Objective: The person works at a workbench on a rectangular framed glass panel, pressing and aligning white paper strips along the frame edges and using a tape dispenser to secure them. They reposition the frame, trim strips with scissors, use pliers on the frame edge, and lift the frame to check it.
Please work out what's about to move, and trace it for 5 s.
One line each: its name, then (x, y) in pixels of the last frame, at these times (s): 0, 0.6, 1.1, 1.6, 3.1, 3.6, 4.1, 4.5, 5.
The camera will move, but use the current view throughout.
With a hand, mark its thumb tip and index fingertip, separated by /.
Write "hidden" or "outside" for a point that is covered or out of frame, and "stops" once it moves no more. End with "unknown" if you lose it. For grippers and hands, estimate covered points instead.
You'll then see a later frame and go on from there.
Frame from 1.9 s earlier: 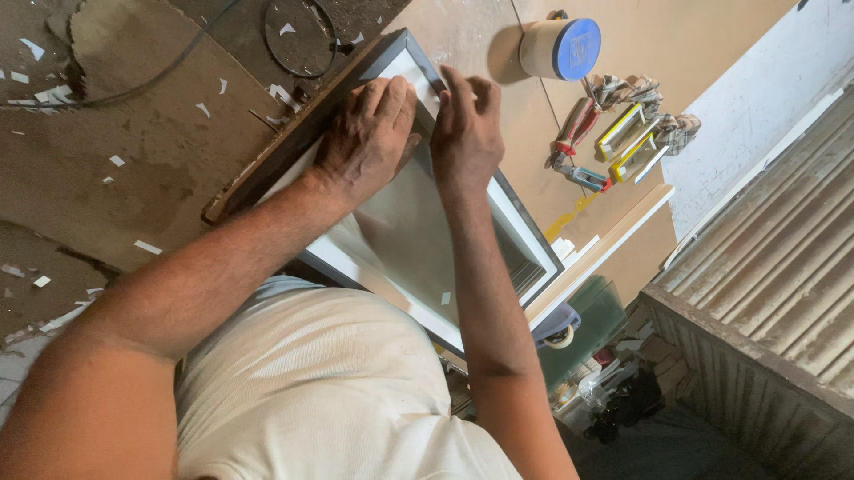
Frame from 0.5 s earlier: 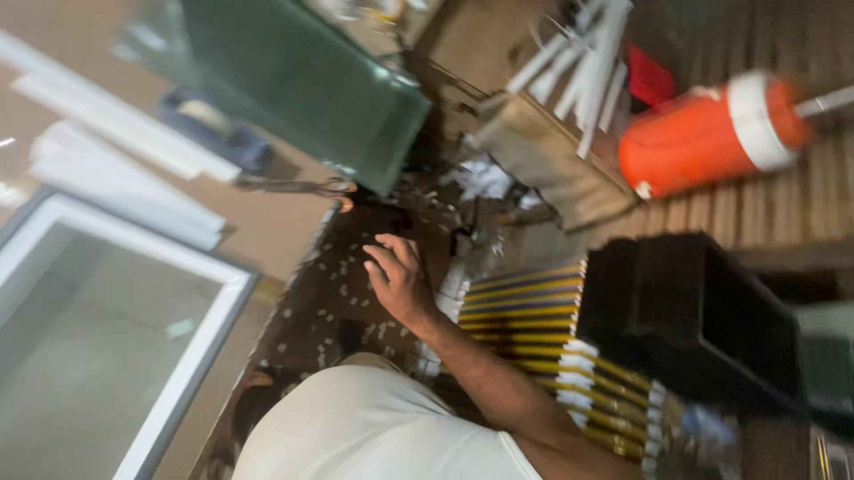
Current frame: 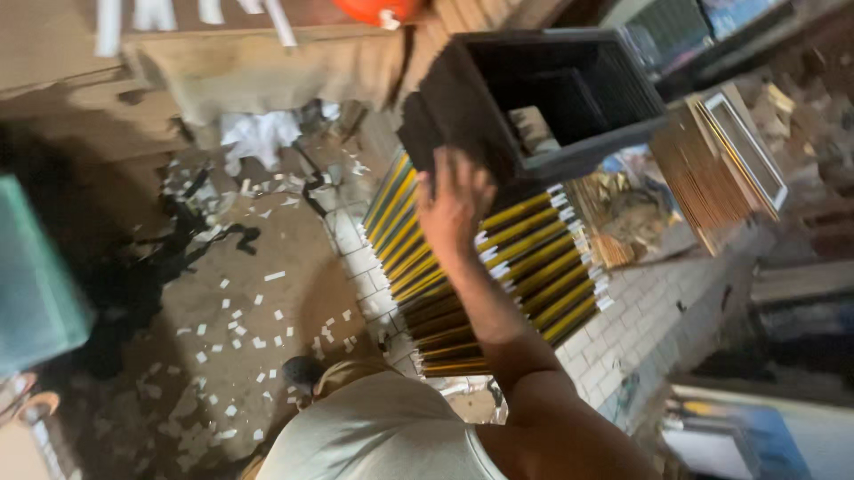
black rectangular frame: (558, 104) (484, 155) (169, 256) outside outside stops
clear glass pane: (33, 280) (33, 280) (33, 280) (33, 280) outside outside outside outside outside
right hand: (423, 180)/(441, 155) (430, 237)/(429, 234) (391, 243)/(387, 234) outside (3, 294)/(36, 263) (12, 275)/(49, 273) (18, 232)/(38, 239) outside outside

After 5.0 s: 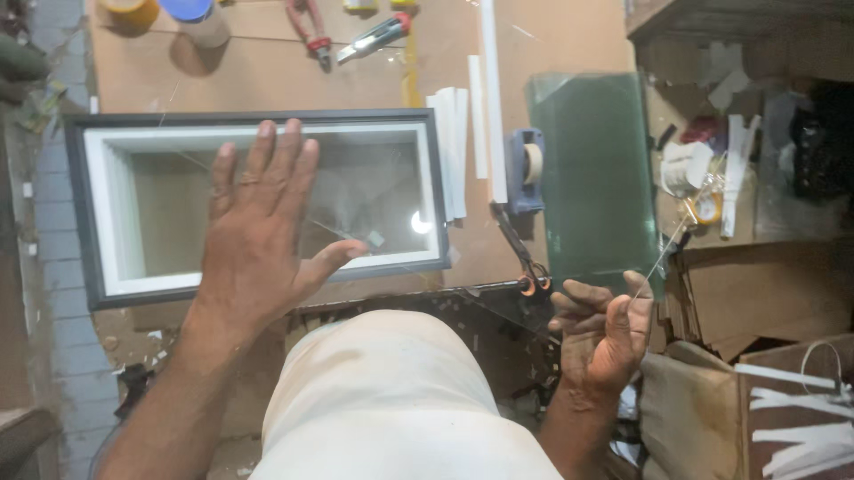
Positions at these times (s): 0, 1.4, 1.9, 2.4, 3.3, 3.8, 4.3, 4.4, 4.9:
clear glass pane: (414, 213) (257, 209) stops
long white paper strip: hidden hidden hidden hidden hidden (491, 140) (496, 138) (494, 141) (441, 138)
left hand: (364, 248)/(309, 148) (77, 251)/(50, 222) (105, 277)/(78, 249) (118, 272)/(83, 243) (98, 291)/(71, 280) (109, 281)/(62, 265) (339, 251)/(316, 189) (335, 261)/(324, 202) (333, 249)/(289, 170)
right hand: (631, 303)/(629, 272) (427, 223)/(441, 194) (419, 228)/(436, 201) (426, 225)/(439, 200) (458, 227)/(473, 222) (491, 193)/(501, 202) (498, 197)/(510, 207) (497, 203)/(509, 213) (440, 211)/(442, 212)

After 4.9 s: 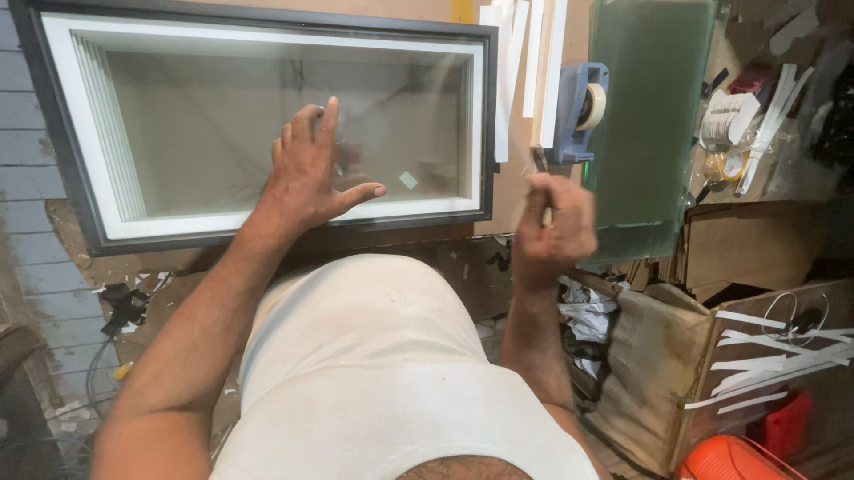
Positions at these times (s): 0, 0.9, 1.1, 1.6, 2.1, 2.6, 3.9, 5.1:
long white paper strip: (552, 87) (292, 216) (291, 217) (291, 220) (303, 212) stops
long white paper strip: hidden hidden hidden hidden (561, 64) (614, 43) (254, 23) (278, 23)
left hand: (382, 197)/(334, 98) (160, 255)/(135, 239) (157, 265)/(129, 246) (126, 262)/(103, 246) (149, 252)/(93, 243) (266, 254)/(215, 233) outside (45, 43)/(62, 52)
right hand: (533, 175)/(536, 176) (475, 202)/(489, 187) (478, 206)/(496, 185) (462, 226)/(490, 203) (536, 135)/(552, 148) (589, 125)/(595, 134) (475, 7)/(494, 17) (483, 89)/(473, 105)

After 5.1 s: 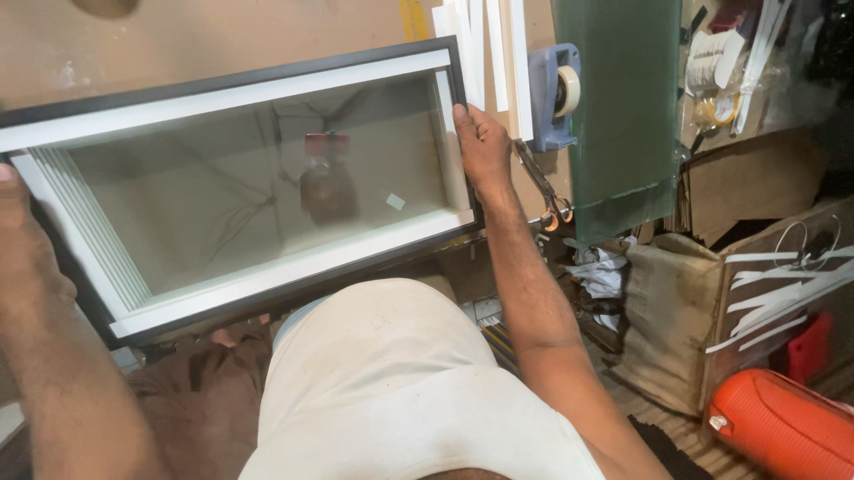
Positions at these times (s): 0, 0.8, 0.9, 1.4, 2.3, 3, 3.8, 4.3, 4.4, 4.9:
black rectangular frame: (254, 180) (285, 168) stops
short white paper strip: hidden (473, 71) (473, 71) (464, 70) (465, 158) (463, 138) stops
piece of clear tape: hidden hidden hidden hidden hidden hidden hidden (564, 133) (565, 134) (551, 148)
left hand: (19, 172)/(36, 169) (74, 319)/(77, 311) (79, 328)/(63, 326) (257, 250)/(214, 248) (457, 195)/(451, 186) (451, 176)/(451, 147) (449, 182)/(456, 146) (447, 189)/(453, 146) (447, 190)/(452, 146) (450, 196)/(451, 146)
right hand: (458, 104)/(450, 118) (476, 137)/(492, 140) (476, 134)/(491, 136) (482, 124)/(490, 127) (467, 191)/(464, 178) (458, 148)/(471, 141) (562, 111)/(555, 119) (564, 129)/(556, 135) (563, 127)/(557, 132) (549, 148)/(550, 150)

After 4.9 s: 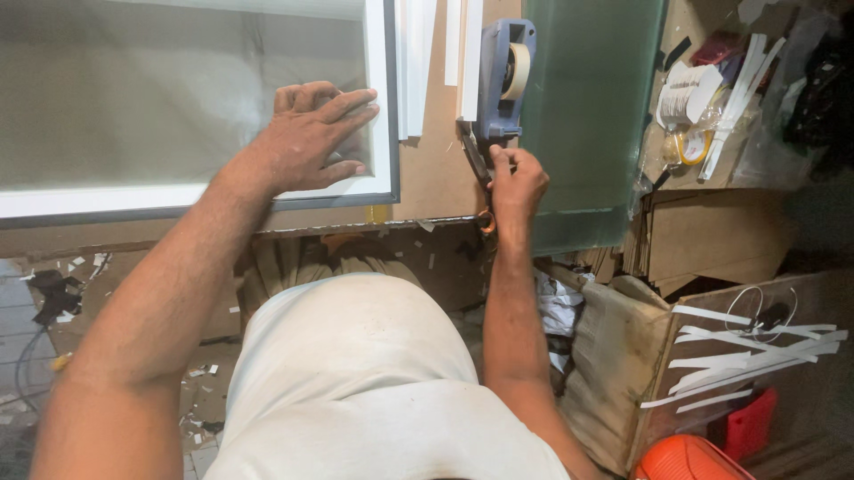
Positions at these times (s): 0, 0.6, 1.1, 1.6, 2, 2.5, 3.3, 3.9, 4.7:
short white paper strip: (378, 91) (377, 83) (378, 81) (378, 81) (375, 82) (377, 78) (379, 79) (371, 70) (358, 75)
piece of clear tape: (495, 147) (387, 180) (388, 185) (391, 181) (374, 178) (368, 179) (370, 180) hidden hidden
left hand: (360, 172)/(370, 112) (355, 183)/(369, 111) (356, 190)/(370, 112) (358, 188)/(370, 112) (357, 186)/(369, 111) (360, 182)/(369, 110) (346, 180)/(370, 112) (347, 172)/(370, 103) (337, 174)/(361, 103)
right hand: (492, 146)/(495, 149) (385, 184)/(408, 142) (387, 187)/(409, 146) (394, 179)/(389, 166) (371, 177)/(377, 148) (368, 179)/(377, 154) (367, 180)/(380, 157) (372, 180)/(393, 147) (505, 116)/(511, 121)

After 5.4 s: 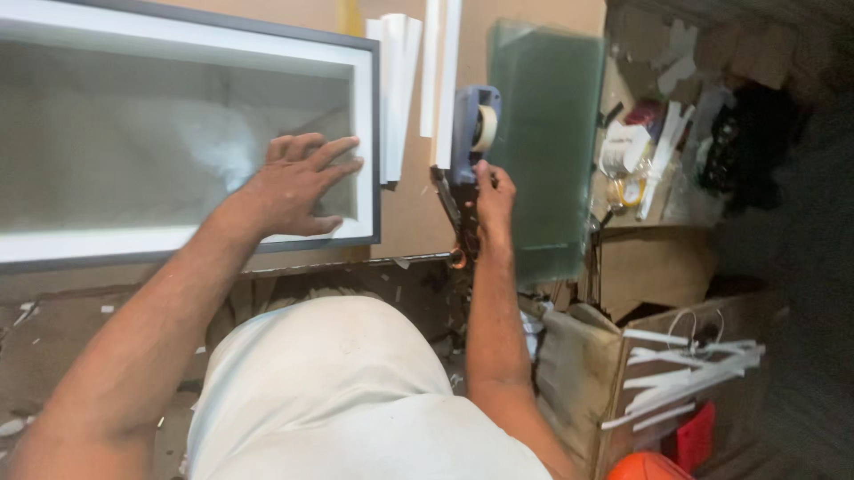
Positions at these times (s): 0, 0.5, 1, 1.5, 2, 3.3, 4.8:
short white paper strip: (363, 144) (361, 145) (358, 139) (358, 131) (355, 125) (340, 113) (353, 109)
piece of clear tape: hidden (479, 178) (476, 199) (410, 138) (361, 36) (338, 23) hidden
left hand: (336, 227)/(358, 165) (331, 225)/(355, 164) (352, 199)/(355, 155) (344, 102)/(325, 52) (356, 103)/(324, 36) (347, 90)/(321, 17) (226, 261)/(195, 239)
right hand: (482, 147)/(472, 155) (481, 169)/(473, 176) (472, 191)/(475, 196) (407, 135)/(414, 130) (361, 38)/(365, 20) (365, 48)/(331, 7) (460, 150)/(453, 158)

